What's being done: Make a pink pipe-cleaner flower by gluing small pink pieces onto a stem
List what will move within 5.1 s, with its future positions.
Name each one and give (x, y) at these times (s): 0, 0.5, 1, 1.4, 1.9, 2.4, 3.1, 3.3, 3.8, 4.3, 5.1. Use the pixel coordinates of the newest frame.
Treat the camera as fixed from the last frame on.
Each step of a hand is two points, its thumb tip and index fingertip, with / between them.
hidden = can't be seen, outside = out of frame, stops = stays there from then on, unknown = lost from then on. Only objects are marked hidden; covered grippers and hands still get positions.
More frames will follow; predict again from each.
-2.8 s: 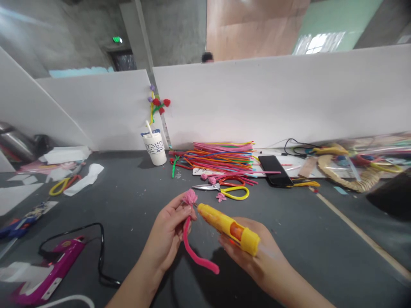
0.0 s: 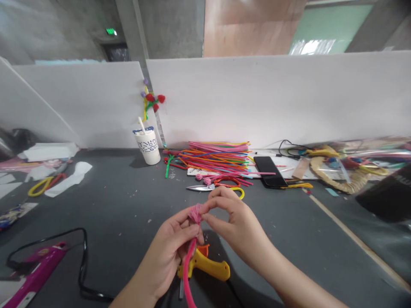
left hand: (204, 223)/(207, 209) (202, 224)/(198, 204) (198, 225)/(196, 203) (199, 224)/(196, 204) (203, 228)/(202, 209) (201, 225)/(205, 214) (204, 227)/(205, 210) (205, 227)/(205, 211) (189, 232)/(187, 212) (185, 246)/(190, 235) (195, 229)/(192, 209)
right hand: (206, 212)/(202, 216) (206, 213)/(200, 216) (204, 216)/(199, 222) (202, 216)/(200, 226) (206, 217)/(203, 223) (208, 217)/(205, 226) (209, 220)/(209, 227) (210, 221)/(209, 230) (212, 225)/(208, 232) (213, 239)/(212, 250) (215, 224)/(206, 231)

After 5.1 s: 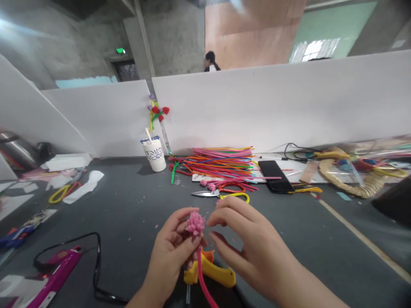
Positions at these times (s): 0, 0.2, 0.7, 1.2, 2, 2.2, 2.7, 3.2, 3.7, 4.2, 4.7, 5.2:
pink pipe-cleaner flower with stem: (198, 247) (199, 246) (200, 247) (202, 248) (194, 236) (196, 239) (180, 222) (197, 238) (203, 243) (202, 245) (204, 252) (198, 246)
left hand: (199, 234)/(196, 214) (206, 235)/(204, 215) (208, 237)/(208, 216) (210, 237)/(210, 217) (194, 219)/(185, 201) (196, 221)/(189, 203) (182, 207)/(176, 193) (200, 227)/(193, 205) (203, 236)/(200, 212) (199, 234)/(199, 211) (204, 241)/(203, 212) (199, 234)/(192, 208)
right hand: (217, 228)/(209, 234) (212, 225)/(205, 230) (210, 223)/(208, 233) (210, 224)/(209, 232) (196, 236)/(199, 236) (195, 232)/(202, 236) (228, 195)/(244, 212) (204, 229)/(204, 234) (208, 239)/(208, 242) (206, 239)/(209, 239) (207, 252)/(213, 246) (204, 233)/(208, 236)

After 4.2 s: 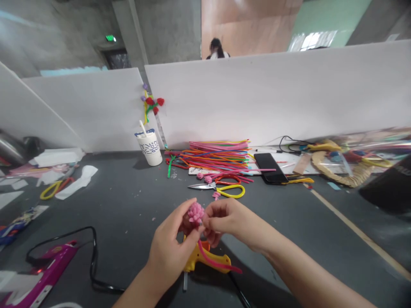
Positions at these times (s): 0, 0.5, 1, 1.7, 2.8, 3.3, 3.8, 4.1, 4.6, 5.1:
pink pipe-cleaner flower with stem: (198, 234) (200, 241) (194, 236) (196, 224) (195, 225) (195, 237) (198, 234) (195, 237) (193, 237) (198, 239)
left hand: (195, 224)/(195, 202) (200, 230)/(199, 203) (195, 224)/(188, 199) (191, 223)/(192, 201) (189, 221)/(189, 201) (199, 220)/(190, 198) (196, 224)/(193, 202) (200, 221)/(189, 199) (200, 219)/(191, 199) (205, 225)/(195, 202)
right hand: (202, 228)/(205, 229) (203, 241)/(209, 235) (200, 222)/(204, 226) (206, 224)/(205, 236) (204, 222)/(201, 232) (205, 222)/(207, 229) (207, 227)/(206, 230) (199, 222)/(202, 227) (210, 213)/(215, 219) (197, 237)/(207, 231)

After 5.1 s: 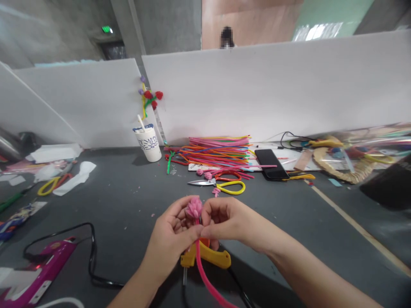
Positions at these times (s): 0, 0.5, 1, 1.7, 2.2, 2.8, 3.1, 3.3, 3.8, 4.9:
pink pipe-cleaner flower with stem: (198, 236) (192, 233) (187, 230) (196, 243) (198, 239) (197, 240) (198, 240) (200, 236) (194, 234) (202, 239)
left hand: (205, 221)/(195, 198) (199, 214)/(188, 194) (195, 209)/(186, 191) (210, 224)/(210, 210) (214, 220)/(210, 229) (216, 226)/(206, 235) (216, 224)/(208, 234) (213, 224)/(208, 235) (203, 217)/(199, 223) (208, 222)/(205, 225)
right hand: (197, 234)/(207, 228) (198, 210)/(201, 220) (199, 211)/(207, 215) (209, 215)/(207, 207) (210, 214)/(211, 207) (207, 218)/(209, 213) (207, 217)/(209, 212) (208, 218)/(209, 211) (193, 241)/(196, 244) (196, 234)/(205, 246)

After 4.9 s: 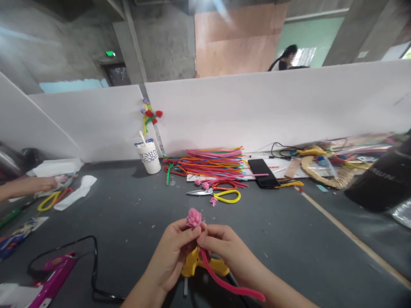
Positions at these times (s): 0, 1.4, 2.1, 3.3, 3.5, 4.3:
yellow hot glue gun: hidden hidden hidden (190, 259) (189, 251) (189, 250)
pink pipe-cleaner flower with stem: (200, 244) (205, 252) (201, 246) (195, 228) (186, 225) (185, 216)
left hand: (205, 228)/(203, 231) (202, 249)/(203, 260) (203, 242)/(200, 251) (198, 218)/(197, 221) (191, 210)/(190, 212) (194, 204)/(192, 207)
right hand: (195, 239)/(204, 251) (193, 253)/(208, 271) (198, 241)/(209, 258) (196, 243)/(200, 253) (195, 256)/(202, 260) (195, 253)/(202, 255)

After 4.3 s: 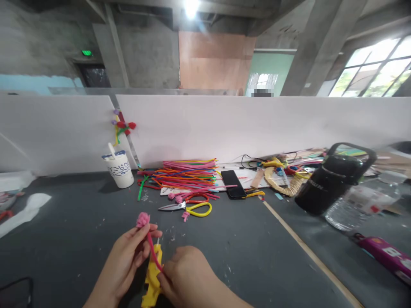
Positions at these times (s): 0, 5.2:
right hand: (158, 279)/(166, 280) (209, 171)/(211, 170)

